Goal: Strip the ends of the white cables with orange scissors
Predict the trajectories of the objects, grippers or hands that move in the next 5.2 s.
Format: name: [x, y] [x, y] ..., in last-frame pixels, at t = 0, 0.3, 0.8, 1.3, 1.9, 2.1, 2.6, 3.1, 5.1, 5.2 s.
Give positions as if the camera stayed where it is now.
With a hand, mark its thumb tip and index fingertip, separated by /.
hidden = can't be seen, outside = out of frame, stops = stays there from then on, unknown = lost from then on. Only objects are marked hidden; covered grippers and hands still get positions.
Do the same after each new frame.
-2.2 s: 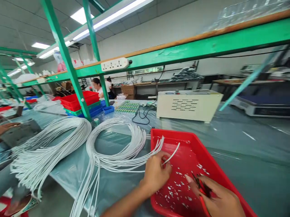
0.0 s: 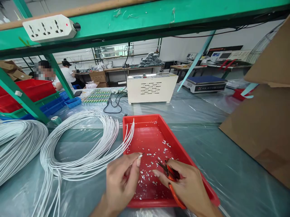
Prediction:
orange-handled scissors: [171, 180] [171, 179] [169, 179] [171, 179] [171, 179] [171, 180] [181, 181] [172, 180] hidden [157, 191]
white cable: [136, 158] [119, 166] [121, 166] [121, 166] [122, 164] [121, 164] [125, 165] [136, 155] [129, 145] [129, 145]
left hand: [142, 164]/[147, 159] [149, 162]/[154, 166] [153, 166]/[155, 169] [155, 170]/[159, 172] [154, 171]/[160, 174] [155, 170]/[159, 172] [155, 175]/[164, 174] [157, 163]/[165, 177] [140, 156]/[145, 162] [140, 156]/[145, 162]
right hand: [154, 170]/[176, 180] [155, 170]/[177, 179] [155, 171]/[177, 180] [157, 171]/[179, 182] [158, 170]/[179, 182] [156, 173]/[179, 182] [160, 169]/[164, 176] [173, 179]/[160, 176] unknown

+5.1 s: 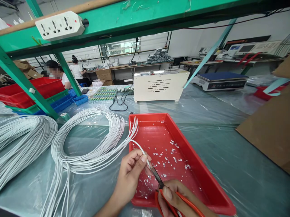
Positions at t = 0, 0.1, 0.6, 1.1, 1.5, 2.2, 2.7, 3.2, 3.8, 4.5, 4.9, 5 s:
orange-handled scissors: hidden [165, 192] [165, 191] [165, 186] [165, 187] [178, 180] [176, 180] [170, 177] [177, 177] [178, 184] stops
white cable: [136, 143] [136, 143] [136, 143] [135, 143] [134, 144] [134, 145] [135, 146] [133, 147] [134, 146] [136, 158] [135, 164] [135, 163]
left hand: [147, 155]/[152, 162] [147, 155]/[152, 162] [146, 155]/[151, 162] [147, 156]/[150, 164] [146, 156]/[150, 163] [148, 154]/[149, 164] [149, 157]/[150, 164] [142, 153]/[145, 159] [145, 154]/[147, 160] [159, 171]/[164, 172] [161, 175]/[167, 177] [162, 175]/[167, 178]

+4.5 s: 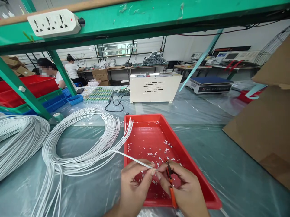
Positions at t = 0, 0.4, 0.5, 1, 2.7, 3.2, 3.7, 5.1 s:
orange-handled scissors: [171, 182] [170, 182] [170, 183] [169, 186] hidden [156, 187] [170, 185] [168, 179]
white cable: [131, 158] [130, 165] [130, 163] [134, 148] [130, 142] [130, 142] [131, 145] [134, 149]
left hand: [153, 170]/[158, 171] [155, 174]/[160, 175] [155, 174]/[160, 177] [151, 161]/[151, 168] [140, 154]/[145, 159] [141, 154]/[144, 159] [147, 159]/[147, 166] [150, 163]/[156, 170]
right hand: [158, 173]/[160, 176] [161, 175]/[161, 177] [161, 175]/[162, 177] [162, 178]/[160, 181] unknown

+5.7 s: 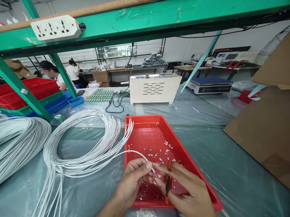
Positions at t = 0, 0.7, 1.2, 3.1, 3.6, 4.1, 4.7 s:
orange-handled scissors: [169, 180] [185, 171] [187, 174] hidden hidden [155, 191] [174, 183]
white cable: [136, 152] [125, 170] [124, 170] [131, 144] [132, 144] [132, 144] [132, 150]
left hand: [153, 164]/[152, 171] [162, 172]/[165, 178] [159, 177]/[163, 172] [139, 154]/[144, 167] [140, 155]/[143, 168] [140, 156]/[142, 166] [147, 162]/[155, 174]
right hand: [164, 179]/[154, 169] [167, 163]/[169, 176] [168, 166]/[170, 171] unknown

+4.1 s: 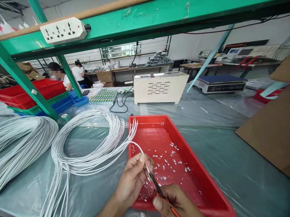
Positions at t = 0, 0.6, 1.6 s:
orange-handled scissors: [161, 194] [182, 186] [184, 185]
white cable: [137, 145] [137, 150] [137, 163]
left hand: [145, 157]/[147, 167] [153, 163]/[161, 176] [161, 174]/[169, 176]
right hand: [153, 198]/[169, 214] [162, 180]/[164, 184] [167, 181]/[169, 183]

